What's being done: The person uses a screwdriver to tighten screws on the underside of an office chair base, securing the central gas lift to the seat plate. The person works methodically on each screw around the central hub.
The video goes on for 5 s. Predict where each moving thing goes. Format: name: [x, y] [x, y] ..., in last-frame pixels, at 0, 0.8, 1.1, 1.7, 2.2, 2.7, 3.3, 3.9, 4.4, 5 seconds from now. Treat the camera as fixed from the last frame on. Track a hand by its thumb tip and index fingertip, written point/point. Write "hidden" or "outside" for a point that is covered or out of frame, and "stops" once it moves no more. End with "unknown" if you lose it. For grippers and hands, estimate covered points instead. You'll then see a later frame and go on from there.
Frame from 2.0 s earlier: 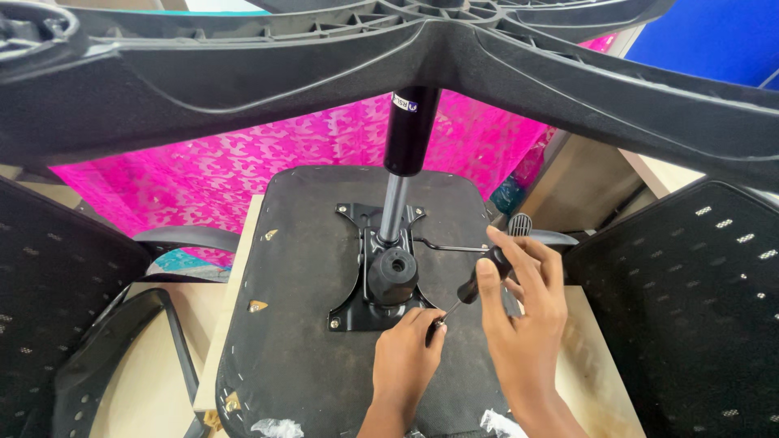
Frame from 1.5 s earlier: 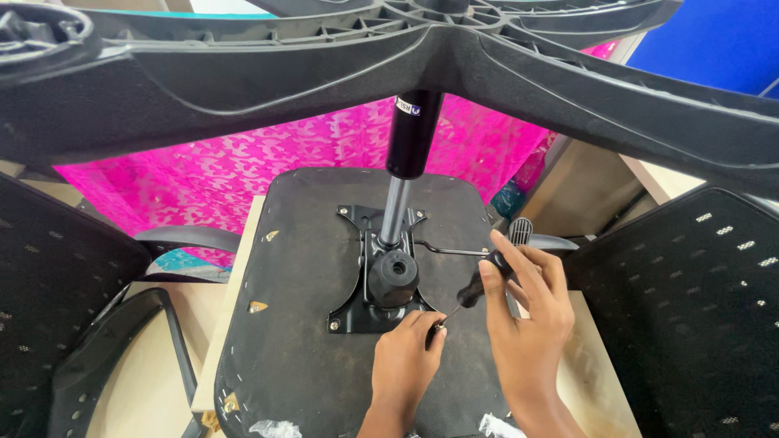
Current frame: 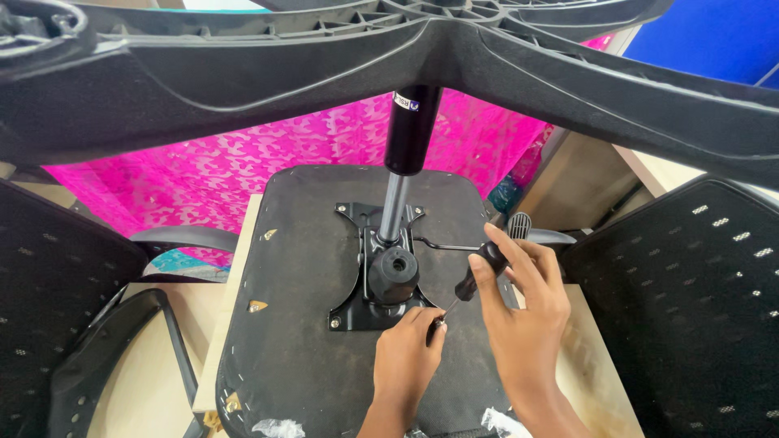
black-handled screwdriver: [470, 282] [469, 283] [477, 282] [504, 287] [486, 287] [435, 279] [364, 284] [344, 290] [337, 269] [335, 274]
silver screw: [438, 321] [439, 320] [441, 319] [441, 315] [411, 345] [388, 334] [388, 334] hidden hidden hidden
left hand: [443, 326]/[439, 314] [444, 326]/[440, 314] [442, 322]/[441, 314] [440, 318]/[432, 311] [409, 350]/[408, 341] [342, 319]/[335, 314] [333, 322]/[323, 320] stops
right hand: [476, 259]/[492, 227] [475, 262]/[485, 230] [495, 264]/[497, 230] [533, 271]/[540, 240] [505, 270]/[512, 239] [433, 279]/[441, 248] [367, 272]/[369, 245] [340, 275]/[342, 247] [311, 277]/[321, 246] [304, 283]/[317, 248]

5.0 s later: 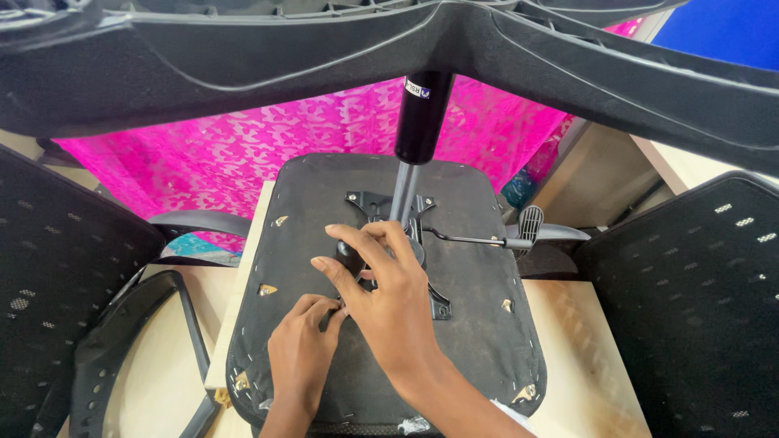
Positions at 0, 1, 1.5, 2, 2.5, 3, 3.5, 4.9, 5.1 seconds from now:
left hand: [344, 310]/[336, 308] [344, 313]/[337, 309] [346, 314]/[338, 303] [338, 304]/[314, 269] [342, 291]/[325, 250] [338, 289]/[329, 239] [347, 290]/[330, 230] [356, 289]/[335, 236] [352, 283]/[332, 243]
right hand: [316, 268]/[330, 233] [326, 262]/[326, 216] [329, 269]/[336, 223] [342, 260]/[337, 217] [335, 260]/[326, 220] [346, 256]/[340, 214] [342, 256]/[341, 208] [334, 262]/[338, 218] [342, 261]/[339, 219]

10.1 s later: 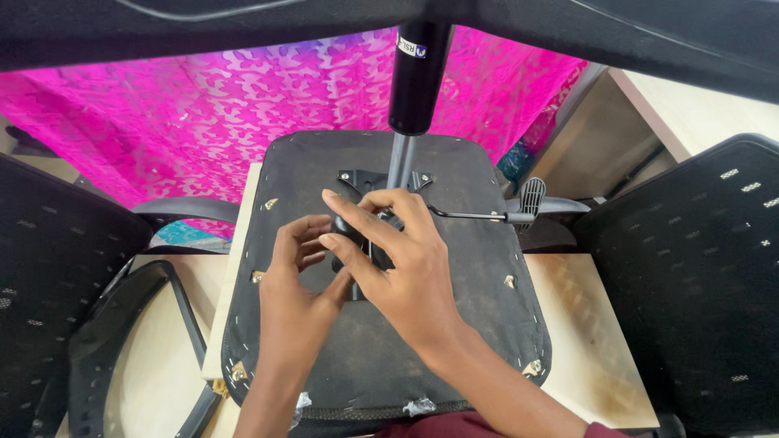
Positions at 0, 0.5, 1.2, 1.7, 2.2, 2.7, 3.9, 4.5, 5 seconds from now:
left hand: [354, 266]/[322, 217] [350, 265]/[318, 215] [359, 260]/[338, 212] [357, 259]/[336, 212] [363, 265]/[339, 210] [358, 269]/[327, 209] [355, 261]/[334, 217] [357, 259]/[320, 224] [353, 261]/[323, 217]
right hand: [328, 243]/[331, 193] [320, 241]/[321, 197] [344, 228]/[340, 177] [342, 228]/[332, 186] [337, 230]/[334, 178] [337, 235]/[330, 190] [346, 230]/[338, 186] [327, 248]/[327, 202] [329, 247]/[329, 198]

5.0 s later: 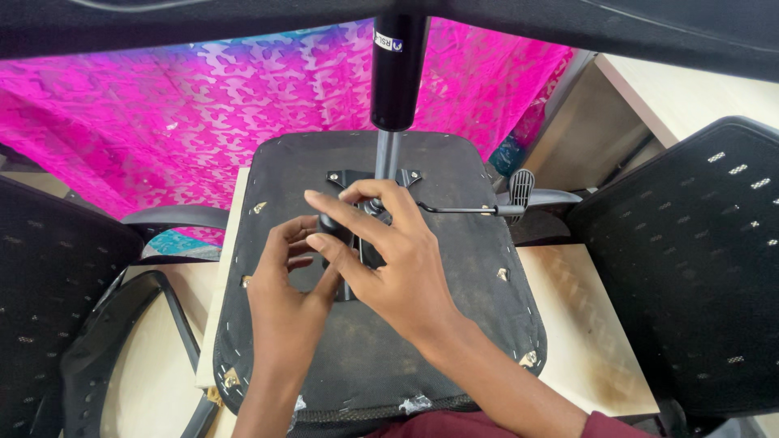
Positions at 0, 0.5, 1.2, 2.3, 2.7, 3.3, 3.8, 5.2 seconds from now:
black-handled screwdriver: [333, 229] [331, 232] [333, 233] [328, 228] [331, 226] [335, 224] [332, 220] [332, 213]
left hand: [344, 260]/[313, 218] [348, 261]/[313, 225] [352, 257]/[317, 209] [345, 257]/[317, 208] [349, 259]/[323, 209] [351, 253]/[323, 212] [348, 249]/[321, 209] [349, 242]/[324, 201]
right hand: [317, 246]/[315, 197] [312, 250]/[310, 200] [319, 244]/[309, 199] [334, 235]/[317, 194] [327, 230]/[314, 181] [339, 226]/[326, 172] [337, 224]/[326, 170] [337, 218]/[329, 163]

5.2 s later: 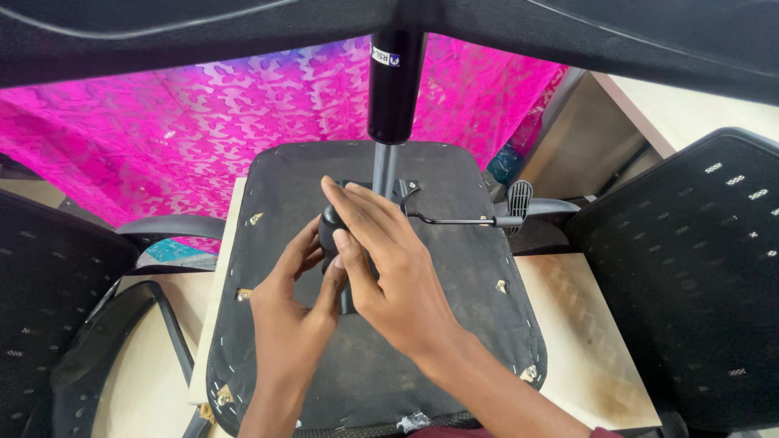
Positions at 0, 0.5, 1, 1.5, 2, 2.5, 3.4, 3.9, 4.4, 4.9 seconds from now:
left hand: [347, 260]/[322, 218] [346, 259]/[319, 219] [339, 262]/[313, 222] [347, 263]/[317, 229] [343, 266]/[319, 231] [346, 260]/[309, 227] [343, 259]/[304, 231] [346, 261]/[310, 233] stops
right hand: [335, 238]/[328, 184] [331, 245]/[324, 185] [319, 253]/[321, 188] [316, 254]/[319, 191] [317, 254]/[320, 189] [320, 250]/[315, 192] [317, 258]/[315, 195] [313, 262]/[312, 206] [314, 266]/[314, 206] [315, 265]/[315, 211]

